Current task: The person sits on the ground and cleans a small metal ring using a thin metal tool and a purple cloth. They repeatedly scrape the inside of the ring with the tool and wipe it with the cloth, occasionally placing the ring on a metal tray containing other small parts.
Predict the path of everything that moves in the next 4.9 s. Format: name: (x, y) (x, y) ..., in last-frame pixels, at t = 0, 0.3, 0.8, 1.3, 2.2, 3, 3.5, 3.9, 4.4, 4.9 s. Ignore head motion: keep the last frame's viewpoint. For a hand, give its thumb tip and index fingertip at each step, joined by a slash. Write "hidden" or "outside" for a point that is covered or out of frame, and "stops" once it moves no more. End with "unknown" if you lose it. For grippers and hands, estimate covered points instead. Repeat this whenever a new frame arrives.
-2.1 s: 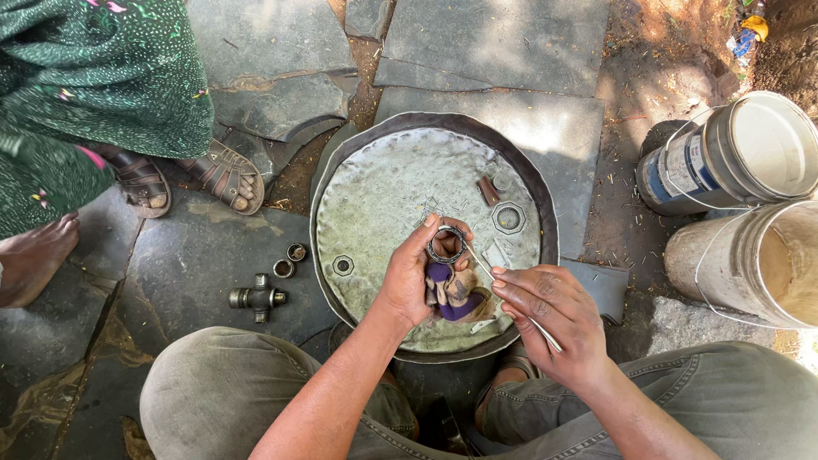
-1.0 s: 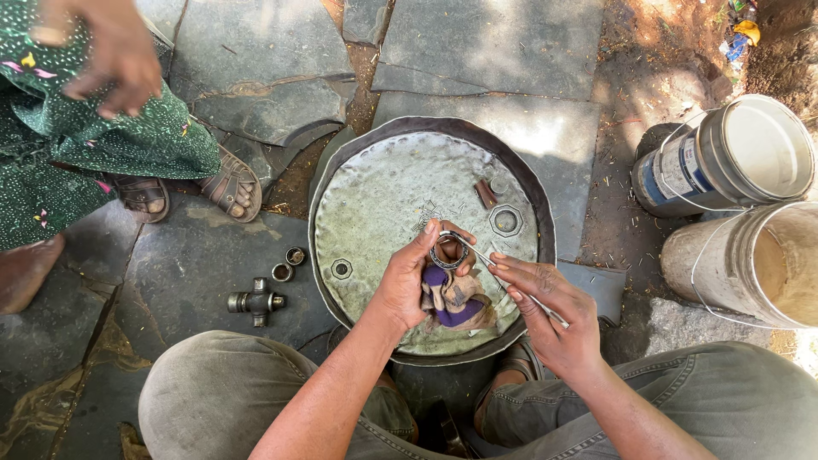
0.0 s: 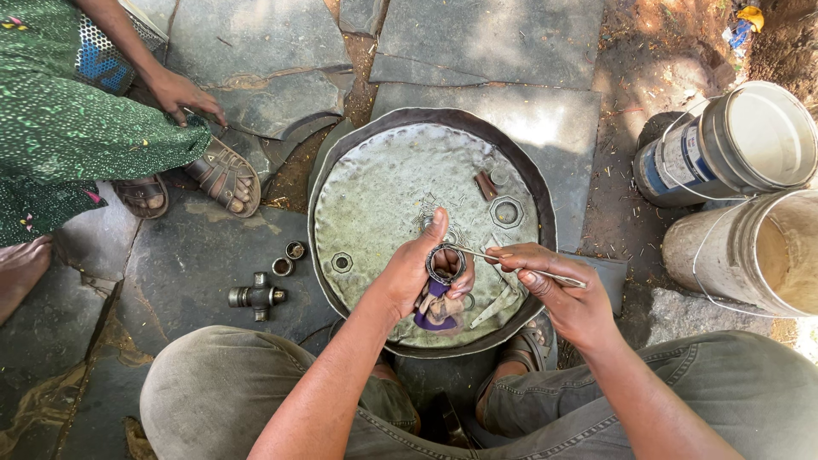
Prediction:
small metal bearing ring: (445, 263) (449, 275) (464, 304) (473, 323) (492, 356) (500, 382) (502, 390) (483, 317) hidden hidden
thin metal tool: (514, 264) (520, 269) (536, 286) (544, 300) (541, 304) (532, 328) (529, 353) (630, 299) (623, 268) (602, 251)
purple and beige cloth: (438, 307) (434, 323) (438, 345) (439, 357) (450, 375) (451, 388) (454, 391) (454, 343) (425, 307) (412, 306)
left hand: (434, 206)/(454, 282) (453, 218)/(449, 299) (479, 246)/(456, 326) (503, 289)/(493, 333) (536, 336)/(486, 367) (540, 373)/(500, 388) (524, 379)/(510, 390) (500, 292)/(492, 310) (439, 261)/(444, 291) (413, 263)/(409, 272)
right hand: (518, 278)/(503, 264) (527, 283)/(508, 270) (547, 300)/(526, 289) (554, 312)/(533, 306) (542, 312)/(533, 324) (530, 351)/(527, 357) (524, 378)/(509, 384) (635, 320)/(616, 317) (613, 279)/(601, 278) (600, 257)/(586, 253)

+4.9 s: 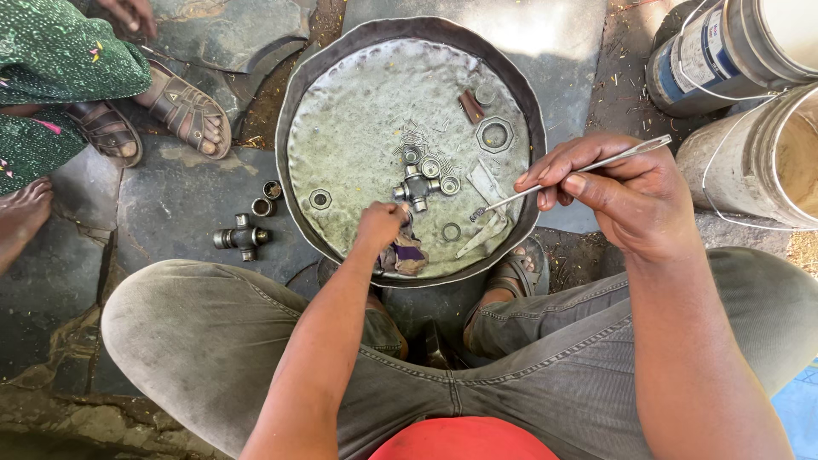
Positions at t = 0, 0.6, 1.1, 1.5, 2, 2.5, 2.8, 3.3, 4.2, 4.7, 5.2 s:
thin metal tool: (571, 176) (563, 165) (517, 167) (481, 179) (430, 182) (460, 206) (463, 208) (460, 210) (458, 199) (449, 221) (436, 221)
purple and beige cloth: (403, 253) (400, 246) (368, 250) stops
left hand: (404, 210)/(402, 219) (402, 236)/(395, 233) (438, 195)/(443, 172) (441, 200)/(452, 176) (414, 169)/(429, 165) (460, 191)/(463, 185) (464, 196)/(467, 194) (465, 199)/(468, 199) (457, 199)/(464, 210) (449, 197)/(462, 212) (439, 193)/(451, 204)
right hand: (569, 183)/(553, 180) (560, 171)/(545, 167) (530, 167)/(516, 160) (490, 184)/(480, 169) (466, 210)/(447, 178) (467, 186)/(459, 174) (477, 182)/(465, 171) (480, 179)/(468, 168) (485, 175)/(468, 166) (489, 173)/(469, 164) (512, 157)/(502, 156)

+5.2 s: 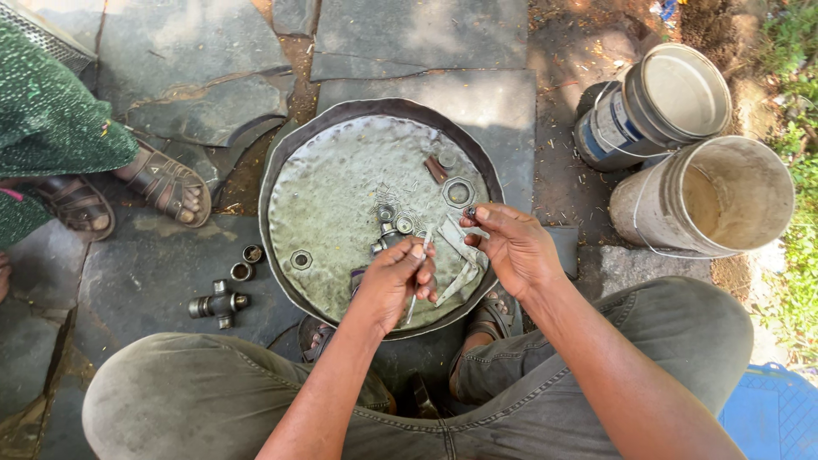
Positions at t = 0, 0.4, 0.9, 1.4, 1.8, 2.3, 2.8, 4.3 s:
thin metal tool: (419, 272) (410, 266) (394, 265) (374, 255) (383, 254) (333, 243) (355, 216) (352, 212)
left hand: (421, 246)/(432, 255) (408, 238)/(422, 246) (391, 243)/(405, 245) (376, 234)/(383, 237) (378, 233)/(386, 236) (328, 225)/(335, 229) (356, 212)/(354, 210) (366, 214)/(366, 214)
right hand: (485, 212)/(476, 211) (479, 215)/(483, 215) (506, 199)/(490, 204) outside outside (536, 194)/(536, 180) (401, 302)/(402, 278) (377, 311)/(376, 277)

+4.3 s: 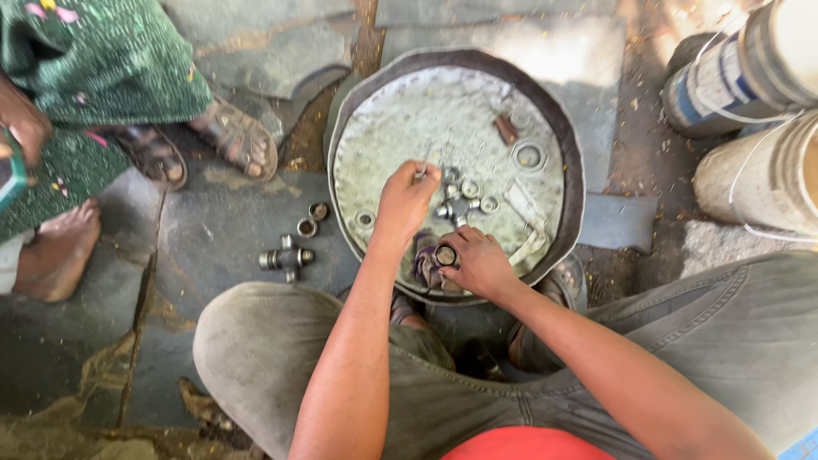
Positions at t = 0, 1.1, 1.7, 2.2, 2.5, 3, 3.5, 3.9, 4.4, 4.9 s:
small metal bearing ring: (446, 254) (493, 207) (409, 168) (421, 191) (436, 198) (452, 203) (458, 212) (460, 214) (459, 210) (457, 203)
thin metal tool: (422, 172) (470, 214) (502, 236) (562, 204) (538, 199) (531, 203) (528, 203) (527, 198) (519, 198) (516, 198)
left hand: (437, 174)/(436, 175) (497, 227)/(501, 189) (393, 169)/(410, 141) (401, 162)/(444, 191) (423, 167)/(459, 201) (447, 176)/(475, 208) (465, 188)/(482, 221) (465, 188)/(485, 219) (459, 185)/(485, 209) (450, 179)/(473, 194)
right hand: (444, 273)/(443, 239) (467, 267)/(462, 256) (521, 259)/(507, 229) (595, 205)/(589, 194) (591, 202)/(577, 191) (567, 205)/(556, 196) (565, 198)/(554, 197) (566, 180)/(553, 186) (563, 177)/(549, 185) (560, 179)/(546, 186)

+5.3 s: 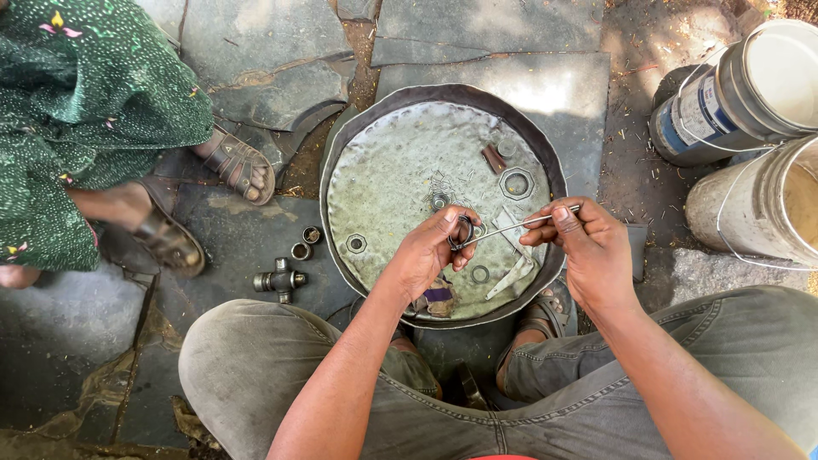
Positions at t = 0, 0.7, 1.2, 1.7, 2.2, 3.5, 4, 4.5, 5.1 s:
small metal bearing ring: (459, 230) (450, 227) (446, 223) (459, 248) hidden hidden hidden hidden hidden
thin metal tool: (516, 226) (509, 226) (513, 216) (473, 228) (477, 236) (488, 260) (482, 263) (476, 266) (471, 260)
left hand: (450, 209)/(476, 224) (428, 196)/(467, 220) (426, 196)/(460, 216) (465, 219)/(484, 206) (491, 243)/(498, 256) (498, 271)/(479, 278) (493, 268)/(471, 274) (488, 273)/(469, 277) (482, 266)/(467, 268)
right hand: (561, 210)/(546, 214) (555, 213)/(539, 218) (569, 203)/(549, 211) (524, 231)/(510, 233) (507, 246)/(502, 234) (521, 226)/(519, 225) (565, 201)/(552, 204) outside outside

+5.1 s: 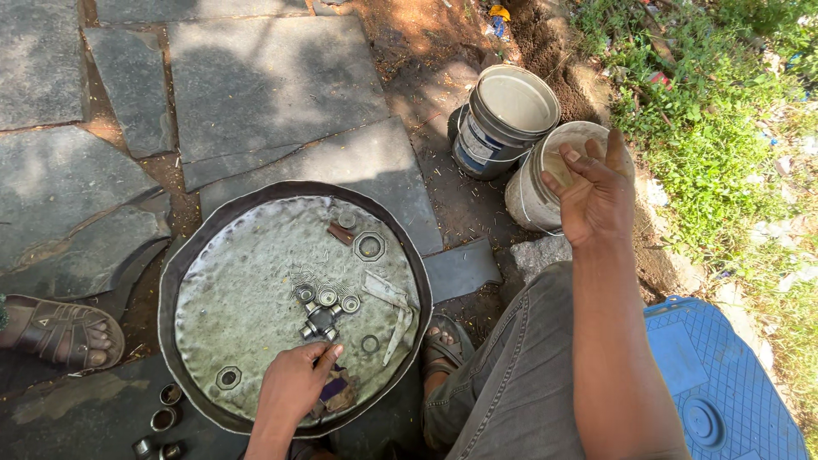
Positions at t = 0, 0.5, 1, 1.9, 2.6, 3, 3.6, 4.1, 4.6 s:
small metal bearing ring: hidden hidden hidden (228, 336) (292, 357) hidden hidden hidden (279, 343)
thin metal tool: (331, 345) (260, 340) (184, 321) (224, 320) (301, 349) (309, 356) (312, 338) (315, 324) (285, 330)
purple and beige cloth: (335, 392) (335, 392) (321, 369) (339, 356) (339, 305) (354, 315) (342, 317) (363, 271) (360, 321)
left hand: (342, 347)/(333, 354) (260, 323)/(284, 322) (178, 303)/(206, 292) (212, 302)/(244, 291) (298, 316)/(313, 341) (308, 319)/(325, 328) (331, 343)/(329, 352) (323, 330)/(323, 352) (269, 304)/(303, 308)
right hand: (577, 162)/(610, 135) (381, 274)/(384, 224) (322, 388)/(310, 351) (338, 359)/(345, 340) (327, 324)/(325, 305) (342, 279)/(337, 275) (320, 330)/(320, 301) (357, 261)/(355, 249) (343, 346)/(344, 335)

